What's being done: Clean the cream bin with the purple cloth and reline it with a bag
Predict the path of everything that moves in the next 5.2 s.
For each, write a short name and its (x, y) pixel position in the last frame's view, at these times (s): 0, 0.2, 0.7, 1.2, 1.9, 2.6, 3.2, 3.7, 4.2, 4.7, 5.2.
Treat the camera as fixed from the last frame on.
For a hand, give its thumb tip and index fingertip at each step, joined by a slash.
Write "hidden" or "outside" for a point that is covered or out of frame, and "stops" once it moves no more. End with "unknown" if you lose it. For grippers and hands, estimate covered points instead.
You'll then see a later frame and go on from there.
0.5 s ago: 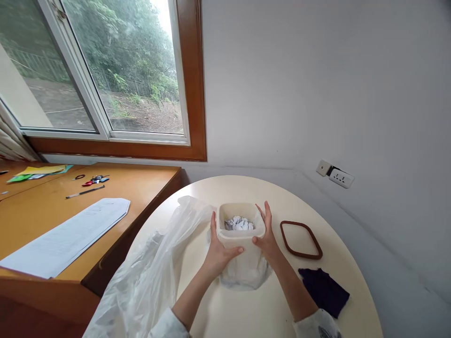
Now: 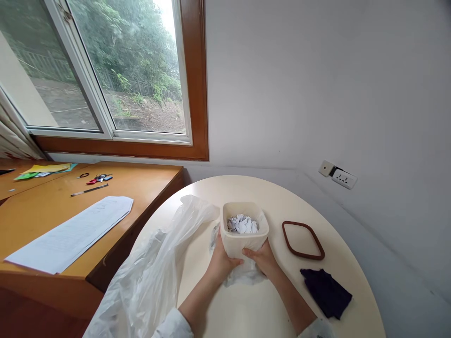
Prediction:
cream plastic bin: (244, 237) (244, 241) (246, 245) (248, 254) (248, 251) (249, 250) (249, 250) (244, 251) stops
translucent liner bag with paper scraps: (242, 254) (244, 259) (247, 263) (250, 273) (250, 270) (250, 262) (252, 268) (244, 272) stops
brown bin rim ring: (303, 240) (303, 240) (303, 240) (303, 240) (303, 240) (303, 240) (303, 240) (305, 239) (296, 220) (237, 250) (222, 252)
left hand: (244, 260)/(229, 225) (233, 266)/(230, 230) unknown
right hand: (243, 249)/(255, 220) (268, 240)/(264, 219) (270, 211)/(251, 213) (267, 226)/(264, 237) (266, 224)/(264, 238) (279, 217)/(286, 233) (270, 215)/(251, 210) (283, 235)/(279, 228) (297, 230)/(295, 232) (235, 292)/(225, 290) (260, 279)/(251, 265)

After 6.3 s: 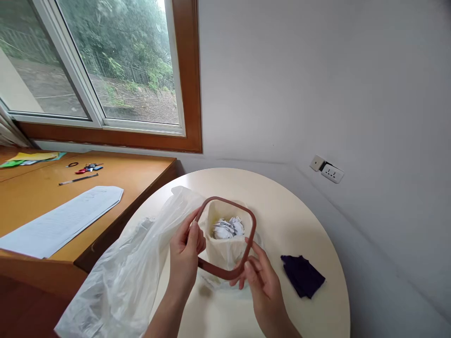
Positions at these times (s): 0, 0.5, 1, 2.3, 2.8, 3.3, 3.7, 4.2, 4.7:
cream plastic bin: (228, 240) (227, 240) (222, 244) (205, 249) stops
translucent liner bag with paper scraps: (227, 255) (220, 259) (221, 262) (194, 273) stops
brown bin rim ring: (225, 238) (172, 235) (176, 240) (209, 226) (207, 226) (206, 229) (207, 230) (215, 231) (216, 233)
left hand: (197, 222)/(200, 209) (144, 228)/(146, 216) (149, 231)/(152, 218) unknown
right hand: (248, 263)/(245, 242) (232, 241)/(229, 247) (235, 206)/(226, 211) (231, 222)/(240, 205) (227, 221)/(234, 205) (220, 223)/(229, 207) (220, 225)/(229, 206) (223, 221)/(228, 203) (220, 221)/(224, 205)

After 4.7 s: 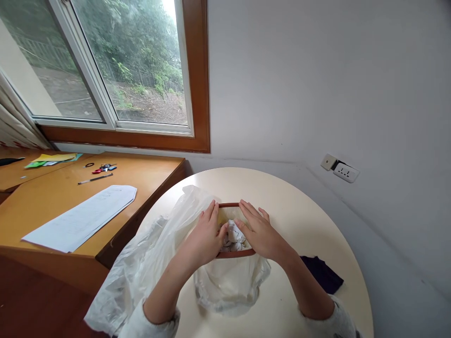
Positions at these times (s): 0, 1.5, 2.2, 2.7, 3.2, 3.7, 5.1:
cream plastic bin: (232, 249) (232, 246) (219, 196) (217, 193) stops
translucent liner bag with paper scraps: (231, 272) (237, 271) (221, 208) (220, 203) stops
brown bin rim ring: (233, 230) (232, 228) (219, 181) stops
purple cloth: (323, 274) (323, 274) (320, 271) (259, 262) (209, 239) (206, 231) (207, 230)
empty white plastic bag: (142, 263) (142, 263) (142, 263) (142, 263) (157, 246) (163, 233) (163, 236)
left hand: (227, 223)/(220, 203) (232, 254)/(238, 250) (215, 194)/(219, 191) (207, 210)/(205, 197) (174, 265)/(181, 239) (174, 244)/(181, 228) (240, 297)/(246, 262)
right hand: (238, 217)/(239, 202) (278, 248)/(275, 235) (317, 285)/(309, 268) (267, 287)/(249, 265) (200, 256)/(200, 238) (212, 249)/(210, 244) (270, 295)/(261, 265)

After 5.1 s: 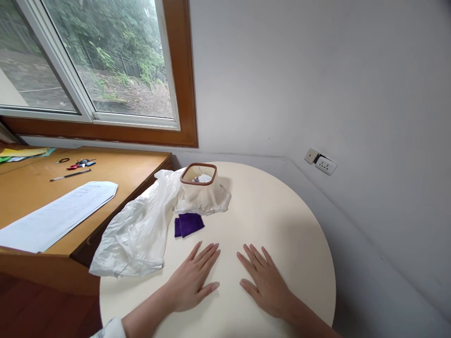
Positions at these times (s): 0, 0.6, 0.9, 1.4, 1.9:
cream plastic bin: (199, 188) (199, 188) (200, 188) (209, 185) (237, 242)
translucent liner bag with paper scraps: (202, 197) (202, 197) (204, 198) (210, 197) (233, 267)
brown bin rim ring: (199, 175) (199, 175) (199, 175) (209, 170) (239, 222)
left hand: (215, 286)/(223, 252) (209, 255)/(220, 241) (199, 191)/(201, 180) (210, 185)/(207, 187) (241, 249)/(236, 244)
right hand: (245, 281)/(238, 255) (244, 278)/(237, 256) (246, 275)/(239, 254) (252, 266)/(245, 250) (286, 254)/(283, 241)

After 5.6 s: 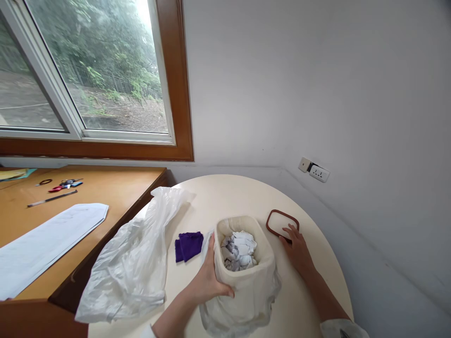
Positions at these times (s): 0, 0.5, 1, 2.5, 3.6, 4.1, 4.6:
translucent liner bag with paper scraps: (242, 286) (242, 286) (240, 287) (239, 286) (235, 266) (237, 251) (242, 232)
left hand: (233, 297)/(213, 232) (235, 294)/(213, 232) (222, 288)/(207, 232) (201, 249)/(208, 236) (159, 237)/(159, 247) (225, 146)/(229, 158) (242, 209)/(212, 152)
right hand: (282, 237)/(283, 229) (284, 237)/(284, 229) (283, 237)/(283, 231) (271, 238)/(273, 247) unknown

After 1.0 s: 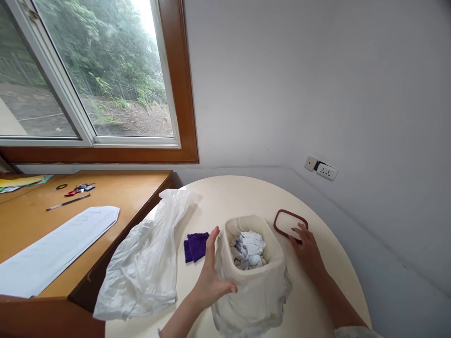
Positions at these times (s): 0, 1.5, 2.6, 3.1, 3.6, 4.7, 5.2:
translucent liner bag with paper scraps: (252, 286) (250, 285) (247, 263) (254, 242) (256, 227) (250, 221) (251, 220)
left hand: (233, 287)/(216, 232) (210, 249)/(217, 237) (172, 236)/(172, 246) (233, 146)/(237, 158) (251, 207)/(220, 153) (248, 187)/(249, 184) (256, 187)/(254, 181)
right hand: (292, 237)/(292, 231) (280, 238)/(282, 247) unknown

